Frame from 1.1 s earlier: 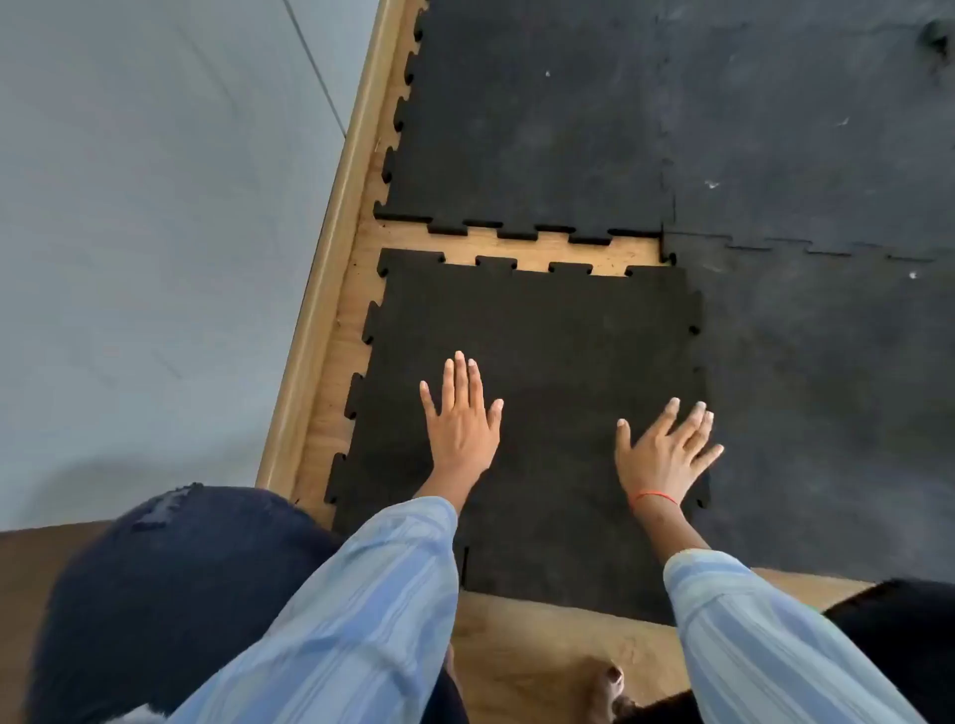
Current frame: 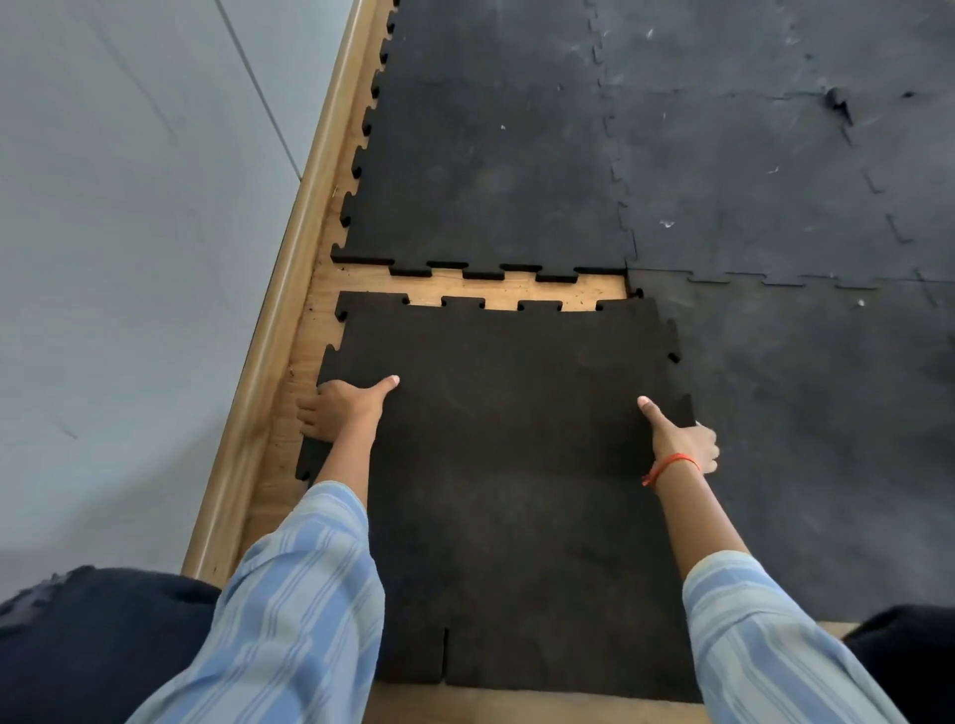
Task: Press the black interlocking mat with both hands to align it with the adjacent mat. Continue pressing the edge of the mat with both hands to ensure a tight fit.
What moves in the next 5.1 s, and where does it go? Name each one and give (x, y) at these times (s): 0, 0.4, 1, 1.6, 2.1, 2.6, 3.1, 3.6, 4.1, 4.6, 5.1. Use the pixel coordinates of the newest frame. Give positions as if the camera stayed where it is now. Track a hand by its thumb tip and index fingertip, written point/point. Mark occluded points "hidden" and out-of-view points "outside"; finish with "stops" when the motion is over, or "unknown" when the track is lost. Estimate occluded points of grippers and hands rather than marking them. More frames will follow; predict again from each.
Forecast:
black interlocking rubber mat: (500, 467) (490, 433) (492, 418) (485, 414) (485, 413) (485, 411) (484, 413) (473, 413) stops
left hand: (395, 375)/(328, 395) (373, 337)/(311, 362) (354, 317)/(318, 356) (386, 343)/(315, 342) (405, 365)/(327, 349) (404, 374)/(327, 357) (404, 381)/(326, 362) (428, 373)/(357, 350) (473, 380)/(416, 348) (479, 383)/(422, 351) (503, 404)/(453, 364)
right hand: (644, 396)/(691, 428) (658, 363)/(674, 374) (665, 364)/(676, 367) (616, 393)/(661, 380) (600, 404)/(655, 382) (599, 412)/(654, 387) (598, 415)/(653, 388) (593, 396)/(654, 375) (592, 401)/(651, 375) (592, 413)/(648, 384) (587, 416)/(665, 389)

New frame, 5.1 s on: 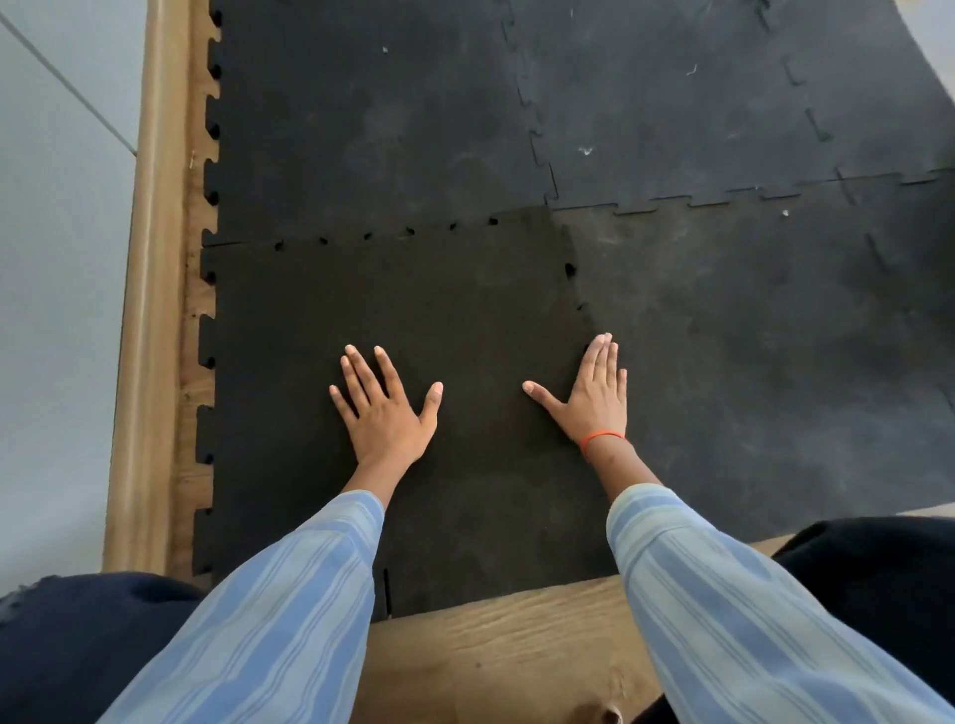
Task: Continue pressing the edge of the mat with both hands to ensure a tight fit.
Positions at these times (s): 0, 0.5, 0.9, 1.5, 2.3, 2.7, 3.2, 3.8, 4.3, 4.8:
black interlocking rubber mat: (400, 400) (402, 399) (396, 400) (389, 401) (389, 399) (395, 400) (406, 408) (417, 415) (420, 409) (422, 408)
left hand: (435, 387)/(373, 352) (434, 383)/(371, 349) (456, 393)/(397, 359) (459, 391)/(398, 358) (460, 391)/(397, 359) (462, 391)/(401, 357) (473, 333)/(418, 272) (477, 320)/(432, 238) (401, 321)/(337, 250) (362, 312)/(276, 250)
right hand: (525, 385)/(601, 340) (527, 371)/(584, 309) (570, 394)/(616, 363) (566, 451)/(613, 412) (551, 439)/(600, 395) (545, 345)/(581, 308) (523, 289)/(563, 243) (495, 258)/(508, 224) (462, 255)/(475, 218) (421, 281)/(451, 229)

